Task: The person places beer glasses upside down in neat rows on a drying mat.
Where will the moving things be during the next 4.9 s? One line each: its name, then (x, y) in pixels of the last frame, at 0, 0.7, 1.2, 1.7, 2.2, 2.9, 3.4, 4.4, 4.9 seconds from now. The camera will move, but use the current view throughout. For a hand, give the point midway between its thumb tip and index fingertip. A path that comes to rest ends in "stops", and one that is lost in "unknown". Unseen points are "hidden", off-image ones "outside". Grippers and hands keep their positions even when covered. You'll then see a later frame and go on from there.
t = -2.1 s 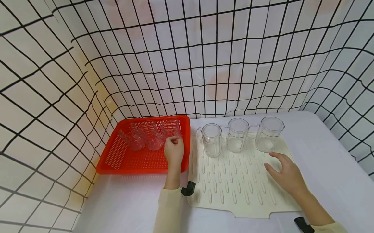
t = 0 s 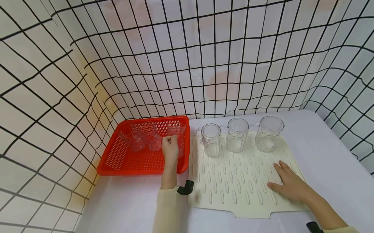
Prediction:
clear beer glass with handle: (177, 138) (173, 133) (172, 130) (177, 130) (186, 131) (208, 136) (219, 140) (230, 144) (235, 147)
left hand: (177, 136) (168, 134) (165, 133) (168, 133) (174, 134) (194, 139) (204, 142) (212, 144) (217, 145)

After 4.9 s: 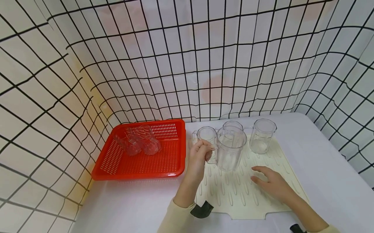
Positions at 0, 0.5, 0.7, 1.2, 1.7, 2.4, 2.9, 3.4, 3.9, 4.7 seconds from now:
clear beer glass with handle: (230, 148) (231, 149) (231, 150) (234, 152) (241, 163) (240, 172) (242, 172) (247, 171) (250, 166) (252, 165)
left hand: (213, 147) (213, 148) (213, 148) (217, 151) (219, 161) (220, 171) (224, 168) (220, 153) (224, 149) (230, 152)
right hand: (253, 171) (239, 170) (238, 168) (240, 163) (242, 157) (241, 158) (241, 157) (248, 155) (255, 151) (259, 153)

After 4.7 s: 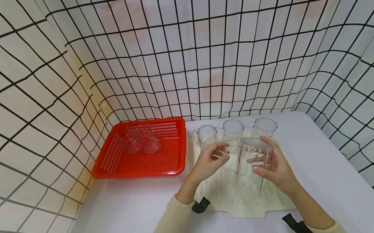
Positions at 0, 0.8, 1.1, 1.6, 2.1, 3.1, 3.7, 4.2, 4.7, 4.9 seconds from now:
clear beer glass with handle: (252, 164) (256, 165) (258, 166) (262, 165) (266, 163) (274, 157) stops
left hand: (231, 150) (237, 153) (240, 152) (245, 150) (250, 148) (256, 144) (257, 144) (257, 145) (255, 145) (253, 145)
right hand: (260, 152) (263, 159) (265, 159) (269, 158) (273, 156) (280, 151) (280, 152) stops

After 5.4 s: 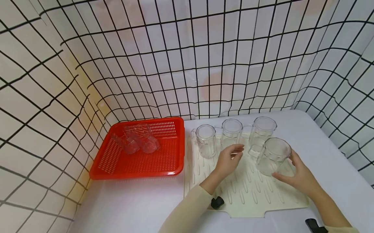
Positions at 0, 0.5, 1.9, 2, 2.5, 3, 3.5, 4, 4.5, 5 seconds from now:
clear beer glass with handle: (146, 139) (146, 139) (146, 139) (146, 139) (144, 137) (145, 137) (152, 140) (157, 144) (157, 142) (158, 138)
left hand: (245, 149) (238, 152) (157, 139) (155, 139) (153, 142) (159, 140) (158, 139) (151, 141) stops
right hand: (282, 158) (285, 164) (280, 177) (280, 178) unknown

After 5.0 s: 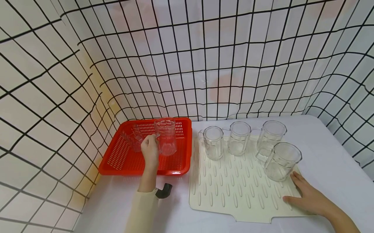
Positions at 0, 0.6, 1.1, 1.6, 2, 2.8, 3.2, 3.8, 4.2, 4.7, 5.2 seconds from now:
clear beer glass with handle: (167, 137) (170, 134) (175, 132) (185, 134) (194, 135) (211, 139) (219, 143) (228, 146) (231, 147) stops
left hand: (157, 139) (159, 138) (162, 137) (170, 139) (178, 139) (193, 142) (200, 144) (208, 146) (210, 147) stops

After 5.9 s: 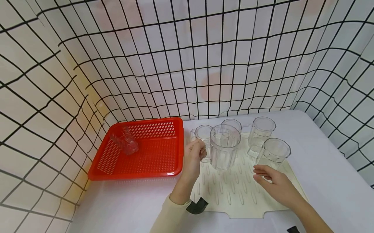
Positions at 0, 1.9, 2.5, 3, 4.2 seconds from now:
clear beer glass with handle: (224, 148) (238, 167) (238, 170) (239, 168) (238, 164)
left hand: (204, 148) (218, 168) (221, 169) (215, 151) (216, 150)

